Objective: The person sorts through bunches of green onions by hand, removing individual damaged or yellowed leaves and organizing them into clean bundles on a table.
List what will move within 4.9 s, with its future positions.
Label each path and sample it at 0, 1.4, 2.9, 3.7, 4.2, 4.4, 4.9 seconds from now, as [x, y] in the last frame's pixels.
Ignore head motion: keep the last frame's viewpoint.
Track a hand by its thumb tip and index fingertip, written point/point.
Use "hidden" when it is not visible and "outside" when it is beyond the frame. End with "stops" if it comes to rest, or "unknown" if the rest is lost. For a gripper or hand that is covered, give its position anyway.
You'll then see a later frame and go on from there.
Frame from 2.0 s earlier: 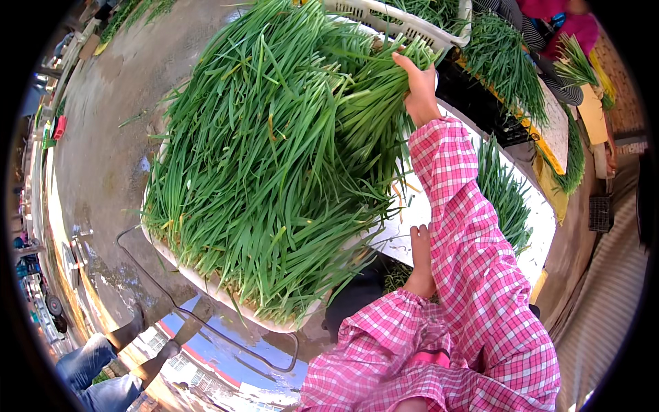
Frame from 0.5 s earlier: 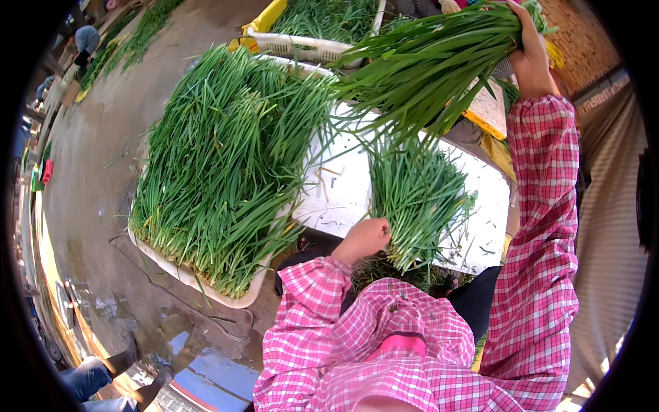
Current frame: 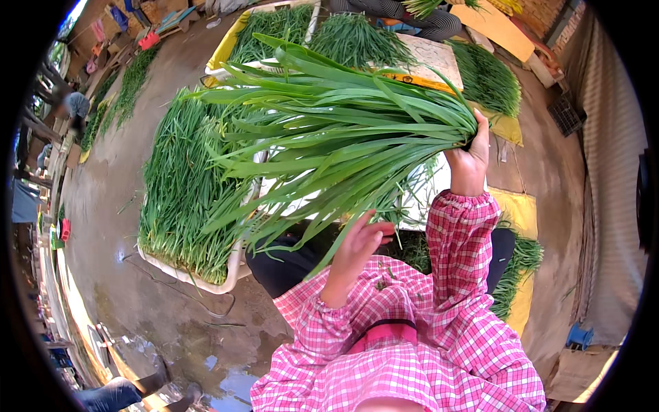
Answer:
bunch of green onions: [355, 134] [362, 256] [367, 253] [373, 251] [370, 244] [372, 244] [379, 244]
left hand: [381, 233]/[377, 210] [324, 245]/[350, 216] [323, 221]/[343, 180] [334, 217]/[357, 177] [327, 211]/[353, 190] [331, 212]/[358, 187] [336, 216]/[374, 182]
right hand: [475, 110]/[462, 101] [399, 335]/[397, 332] [415, 352]/[412, 347] stops

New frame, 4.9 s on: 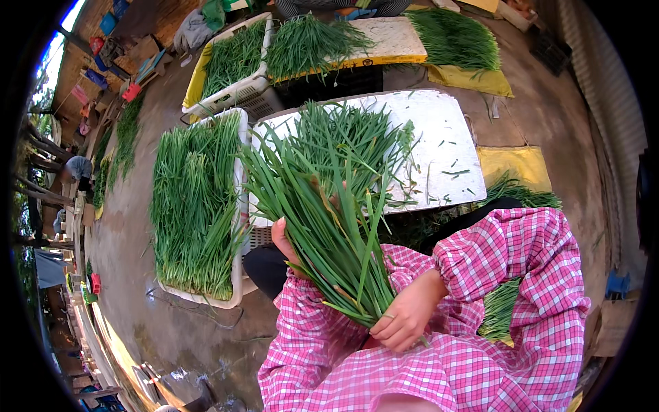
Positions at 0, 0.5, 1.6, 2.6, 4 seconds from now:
bunch of green onions: [329, 239] [334, 235] [375, 152] [410, 172] [323, 249]
left hand: [277, 219]/[311, 178] [283, 210]/[315, 167] [413, 139]/[406, 152] [427, 175]/[421, 159] [186, 298]/[151, 285]
right hand: [399, 350]/[399, 339] [401, 340]/[399, 335] [419, 251]/[405, 248] [420, 199]/[425, 180] [439, 208]/[433, 211]

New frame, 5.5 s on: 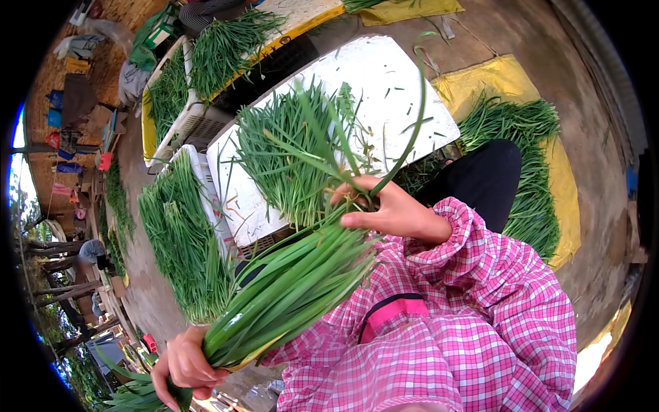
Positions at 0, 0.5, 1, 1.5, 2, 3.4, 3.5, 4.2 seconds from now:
bunch of green onions: [270, 301] [262, 304] [258, 297] [255, 294] [230, 278] [220, 280] [221, 281] [234, 288]
handful of stray onion leaves: [362, 185] [376, 203] [359, 213] [372, 205] [371, 214] [388, 182] [358, 184] hidden
yellowed onion leaf: [257, 352] [236, 359] [245, 352] [230, 335] [181, 294] [179, 291] [182, 293] [214, 277]
left hand: [199, 397]/[176, 401] [178, 397]/[163, 400] [201, 404]/[181, 410] [183, 375]/[160, 379] [171, 351]/[140, 317] [149, 339]/[147, 324] [154, 338]/[151, 326] [169, 322]/[193, 328]
right hand: [341, 220]/[342, 205] [363, 230]/[349, 224] [340, 245]/[332, 242] [353, 228]/[348, 225] [355, 248]/[345, 229] [418, 223]/[411, 184] [382, 231]/[373, 201] [337, 281]/[332, 267]

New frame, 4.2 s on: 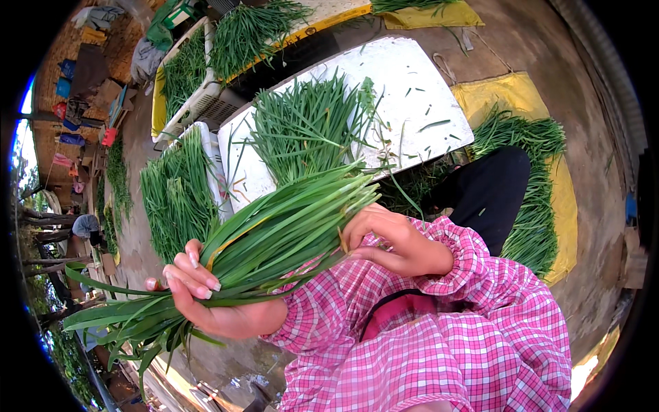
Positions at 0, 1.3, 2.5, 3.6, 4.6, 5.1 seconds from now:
yellowed onion leaf: [232, 239] [241, 252] [203, 274] [220, 276] [210, 271] [221, 263]
left hand: [171, 285]/[197, 295] [176, 298]/[207, 309] [196, 328]/[136, 292] [163, 311]/[143, 306] [169, 320]/[148, 289] [179, 308]/[150, 286]
right hand: [356, 260]/[353, 244] [344, 225]/[351, 212] [407, 187]/[401, 182] [356, 247]/[354, 248] [374, 216]/[367, 201] [358, 210]/[348, 204]

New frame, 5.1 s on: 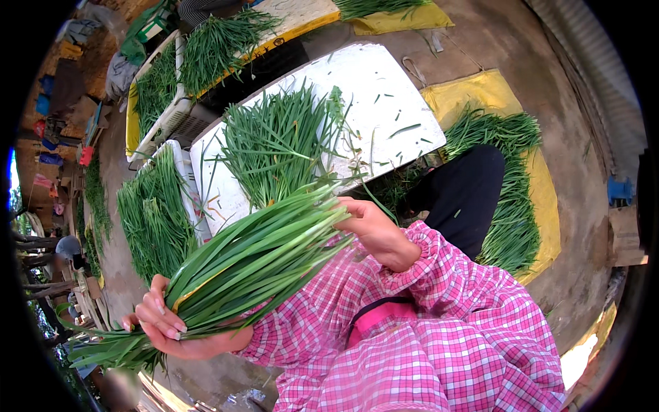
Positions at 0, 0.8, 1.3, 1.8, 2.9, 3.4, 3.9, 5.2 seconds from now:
bunch of green onions: [237, 273] [239, 302] [266, 349] [269, 347] [227, 308] [222, 313] [230, 298] [321, 367]
yellowed onion leaf: [198, 286] [222, 341] [271, 393] [262, 387] [255, 314] [273, 284] [398, 198] hidden
left hand: [162, 333]/[132, 313] [159, 372]/[138, 365] outside outside [210, 350]/[175, 353] [244, 316]/[211, 316] [174, 327]/[155, 328] outside
right hand: [330, 223]/[320, 218] [390, 200]/[376, 194] [363, 282]/[348, 272] [410, 232]/[398, 225] [370, 208]/[376, 209] [297, 279]/[291, 263] [410, 200]/[413, 202] [324, 286]/[303, 280]

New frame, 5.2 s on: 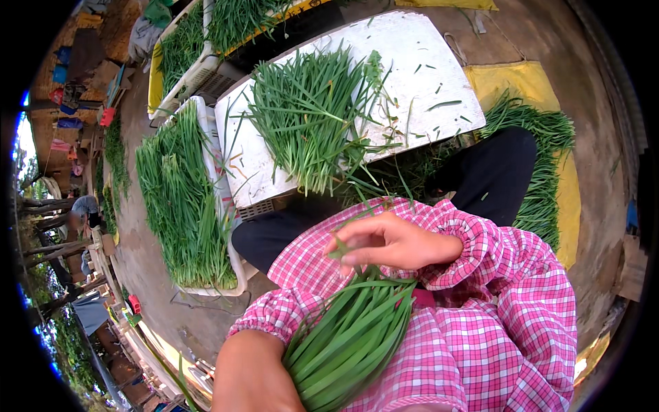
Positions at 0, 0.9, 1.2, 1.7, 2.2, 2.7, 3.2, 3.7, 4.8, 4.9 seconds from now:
bunch of green onions: [335, 350] [299, 344] [244, 291] [267, 299] [289, 311] [260, 305] [214, 272] [215, 247] [214, 206] [219, 198]
left hand: outside outside [182, 356]/[150, 353] [209, 394]/[182, 400] outside [177, 383]/[153, 382] [116, 303]/[112, 307] [157, 243]/[148, 236] [247, 179]/[257, 189] [245, 175]/[256, 183]
right hand: [349, 260]/[326, 250] [405, 266]/[381, 250] [396, 209]/[386, 182] [373, 218]/[364, 215] [387, 245]/[365, 237] [407, 253]/[402, 248] [438, 183]/[432, 172] [317, 270]/[301, 219] [308, 203]/[312, 166] [309, 204]/[312, 169]

